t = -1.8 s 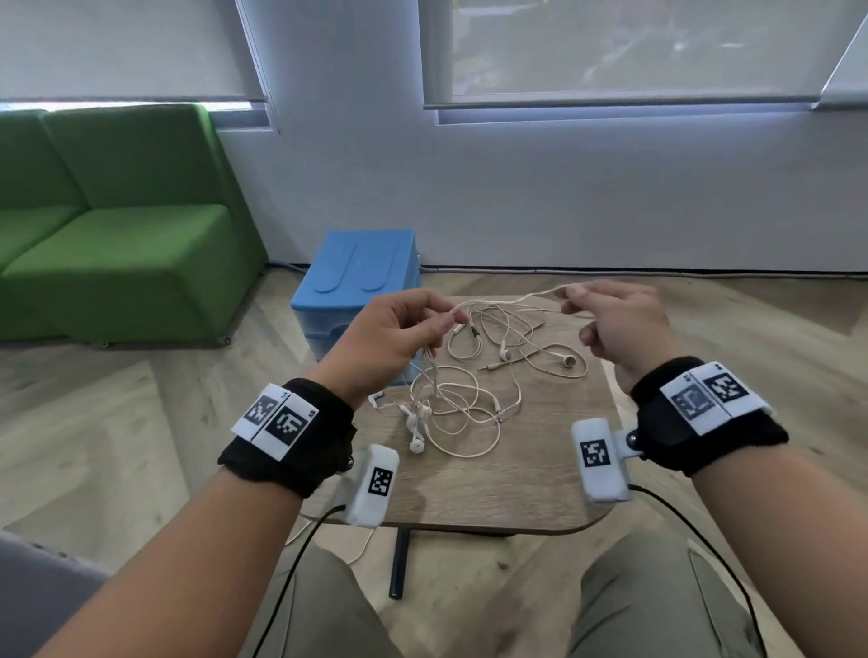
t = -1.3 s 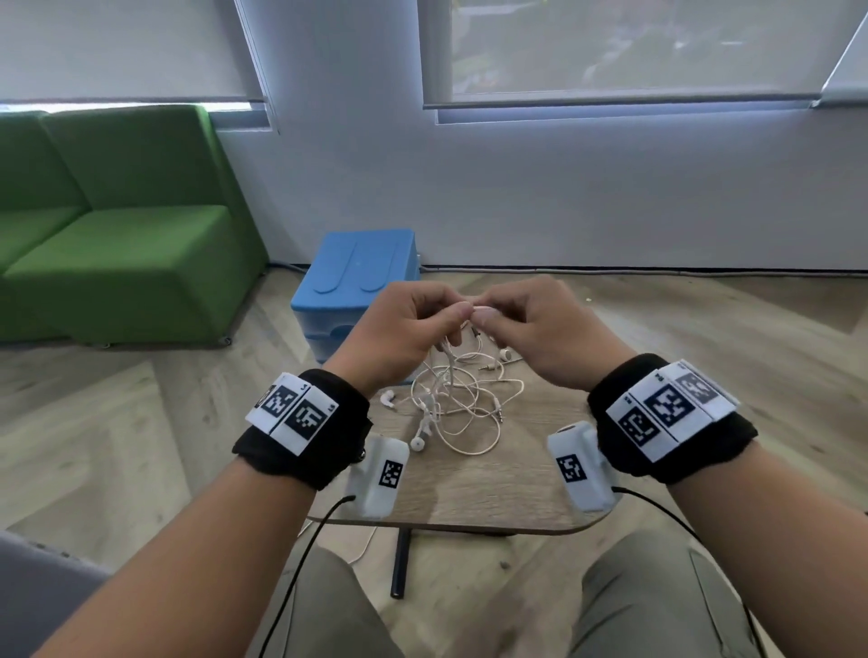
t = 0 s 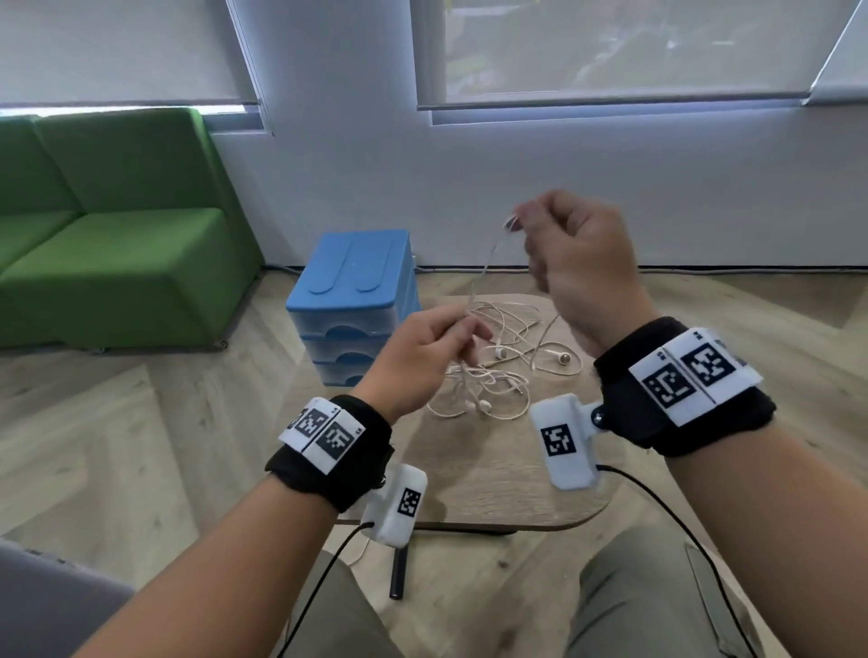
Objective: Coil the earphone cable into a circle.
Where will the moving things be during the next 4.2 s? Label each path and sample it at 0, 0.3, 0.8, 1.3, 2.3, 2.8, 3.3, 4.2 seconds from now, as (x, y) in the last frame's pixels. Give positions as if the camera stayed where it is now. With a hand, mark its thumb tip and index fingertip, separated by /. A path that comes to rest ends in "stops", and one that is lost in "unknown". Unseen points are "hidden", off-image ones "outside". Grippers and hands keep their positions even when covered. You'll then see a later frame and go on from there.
white wired earphones: (481, 282) (502, 256) (461, 326) (490, 305) (528, 264) (474, 292) (478, 301) (473, 331)
white wired earphones: (475, 387) (459, 393) (430, 416) (462, 385) (461, 388) (454, 402) stops
left hand: (468, 321)/(486, 337) (435, 315)/(455, 339) (454, 312)/(462, 344) (439, 314)/(453, 332) (422, 397)/(414, 426) (461, 320)/(462, 285) (455, 314)/(467, 319) (485, 348)/(503, 293)
right hand: (525, 206)/(512, 233) (581, 204)/(563, 223) (470, 321)/(445, 273) (511, 277)/(508, 309) (572, 196)/(545, 225) (503, 238)/(484, 269) (506, 255)/(492, 284) (473, 314)/(482, 336)

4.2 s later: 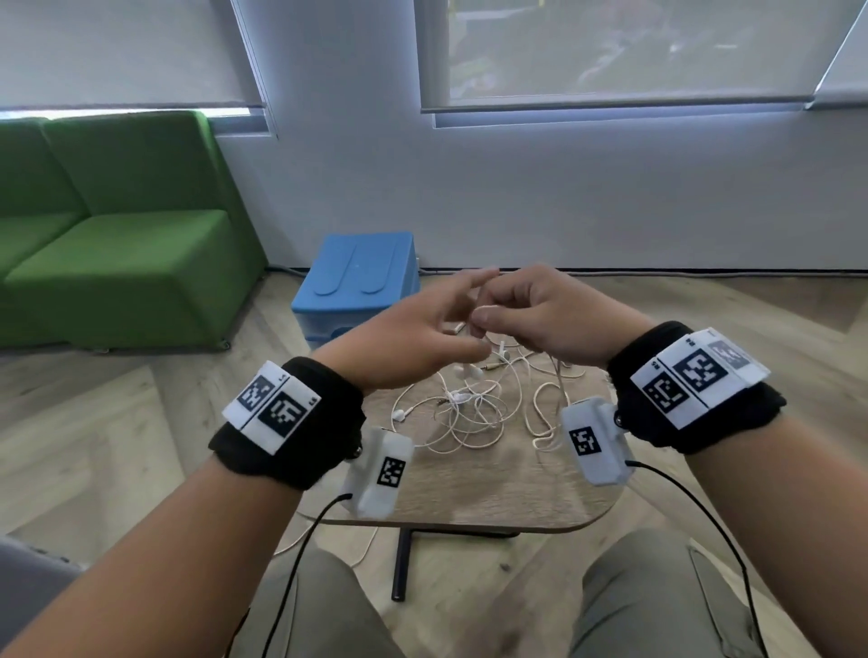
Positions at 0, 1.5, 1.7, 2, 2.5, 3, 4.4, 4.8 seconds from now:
white wired earphones: (477, 332) (481, 293) (480, 288) (478, 274) (474, 302) (474, 286) (463, 314) (433, 338)
left hand: (490, 350)/(507, 295) (472, 287)/(473, 329) (457, 282)/(454, 325) (433, 271)/(437, 313) (473, 279)/(485, 322) (458, 284)/(456, 319) (453, 302)/(456, 327) (433, 295)/(459, 283)
right hand: (477, 316)/(487, 338) (486, 286)/(505, 310) (503, 280)/(518, 305) (551, 269)/(559, 296) (489, 286)/(493, 298) (542, 281)/(545, 297) (489, 325)/(489, 356) (463, 371)/(472, 407)

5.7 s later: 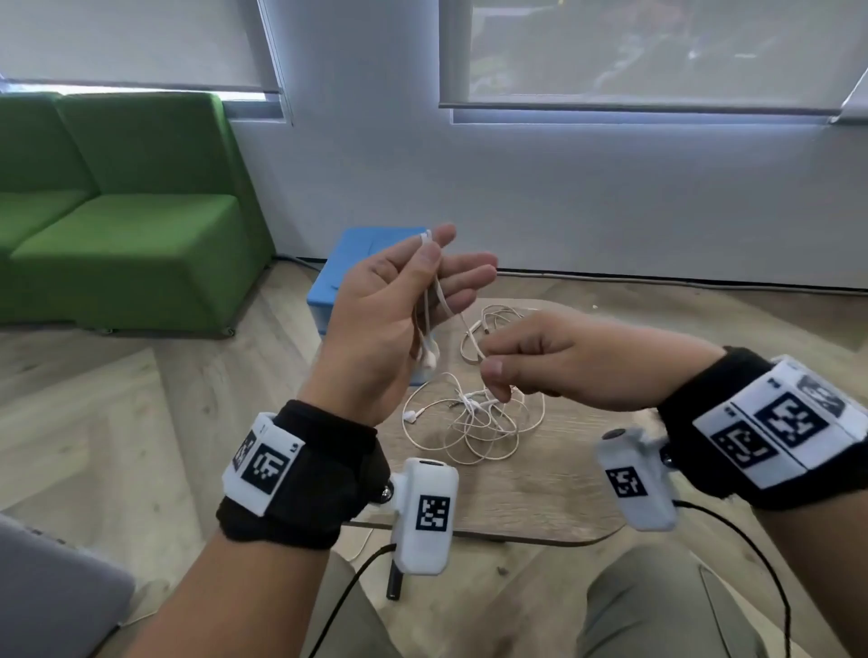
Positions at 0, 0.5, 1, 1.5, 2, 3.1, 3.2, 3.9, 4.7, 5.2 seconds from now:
white wired earphones: (434, 301) (481, 270) (414, 271) (478, 250) (493, 265) (466, 326) (459, 337) (476, 354) (489, 372) (485, 385)
left hand: (429, 244)/(453, 230) (466, 259)/(499, 258) (413, 227)/(440, 212) (465, 245)/(509, 263) (478, 258)/(507, 289) (480, 284)/(498, 317) (479, 289)/(498, 315) (468, 332)/(479, 326) (478, 350)/(484, 340) (470, 357)/(473, 341)
right hand: (483, 369)/(512, 400) (519, 208)/(526, 241) (472, 348)/(497, 376) (500, 256)/(510, 287) (517, 234)/(526, 269) (486, 289)/(489, 295) (487, 293)/(499, 306) (519, 337)/(499, 328) (498, 358)/(512, 331) (519, 389)/(520, 351)

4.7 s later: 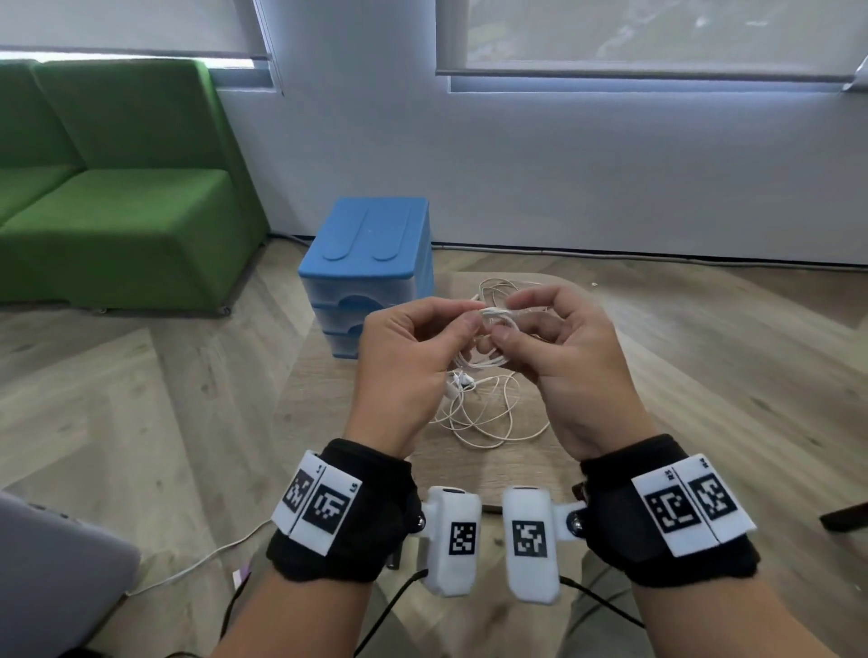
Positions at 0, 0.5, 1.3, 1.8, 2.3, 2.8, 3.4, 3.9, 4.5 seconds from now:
white wired earphones: (484, 339) (480, 352) (419, 382) (449, 430) stops
white wired earphones: (484, 410) (484, 410) (465, 403) (495, 361) (511, 329) (505, 318) (518, 293) (526, 280) (508, 268)
left hand: (475, 320)/(480, 310) (466, 328)/(469, 311) (404, 365)/(415, 358) (442, 407)/(452, 400) (502, 353)/(506, 279) (465, 253)/(469, 266) (443, 265)/(471, 231) (521, 300)/(527, 290) (494, 256)/(515, 275)
right hand: (495, 329)/(509, 301) (516, 360)/(517, 321) (487, 437)/(486, 416) (534, 375)/(541, 382) (513, 339)/(501, 305) (555, 306)/(539, 302) (564, 263)/(549, 244) (549, 203)/(529, 187) (555, 248)/(555, 248)

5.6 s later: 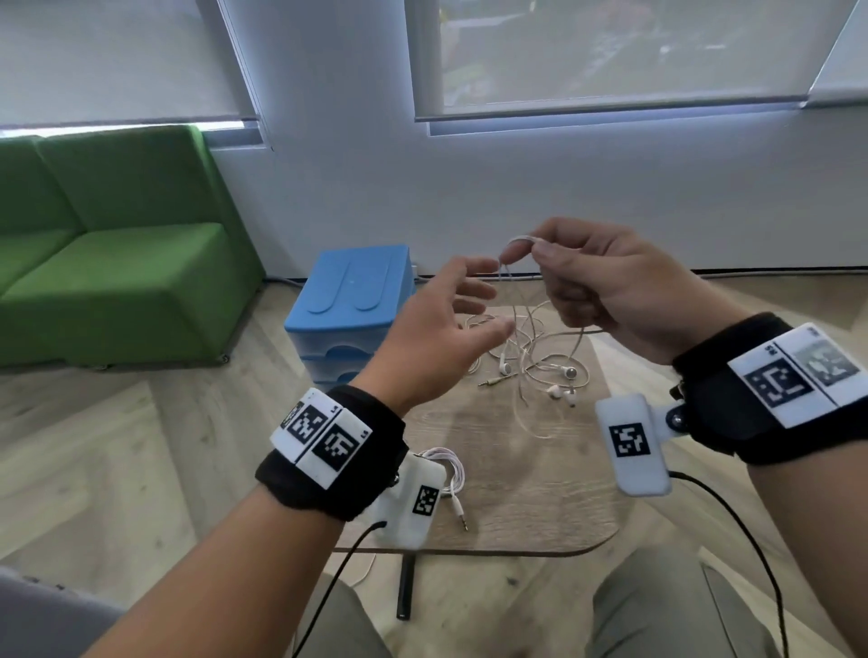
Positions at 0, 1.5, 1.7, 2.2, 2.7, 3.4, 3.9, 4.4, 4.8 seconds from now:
white wired earphones: (529, 326) (515, 304) (509, 289) (492, 199) (474, 257) (470, 276) (414, 356) (467, 345) (427, 367)
left hand: (508, 319)/(499, 279) (501, 288)/(481, 227) (501, 284)/(506, 293) (382, 123)/(419, 118) (438, 180)/(479, 179) (393, 233)/(415, 263) (367, 287)/(377, 270) (441, 358)/(485, 371) (409, 325)/(450, 318)
right hand: (539, 246)/(512, 261) (510, 273)/(504, 281) (503, 264)/(498, 262) (552, 297)/(540, 309) (503, 258)/(493, 166) (526, 316)/(530, 353) (473, 439)/(468, 474) (501, 300)/(505, 344) (494, 354)/(485, 387)

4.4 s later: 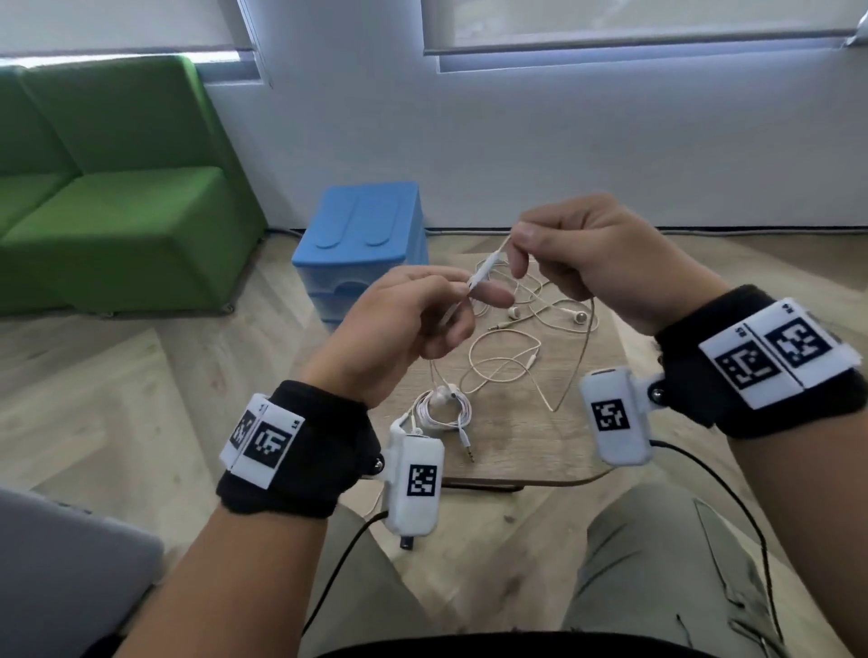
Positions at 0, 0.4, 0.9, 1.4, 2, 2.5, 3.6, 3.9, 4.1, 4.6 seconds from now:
white wired earphones: (481, 275) (438, 300) (471, 319) (448, 305) (470, 319) (454, 297) (442, 277) (440, 272) (455, 288) (464, 294)
left hand: (454, 290)/(498, 303) (421, 255)/(463, 249) (469, 285)/(497, 311) (434, 268)/(470, 256) (471, 293)/(503, 317) (446, 266)/(473, 271) (438, 236)/(483, 237) (426, 228)/(448, 221) (455, 258)/(480, 300) (456, 245)/(483, 266)
right hand: (518, 229)/(521, 274) (507, 290)/(497, 322) (484, 313)/(509, 344) (473, 320)/(486, 344) (499, 264)/(522, 291) (476, 327)/(491, 349) (511, 241)/(523, 273) (456, 319)/(463, 343) (472, 257)/(485, 266) (482, 242)/(486, 268)

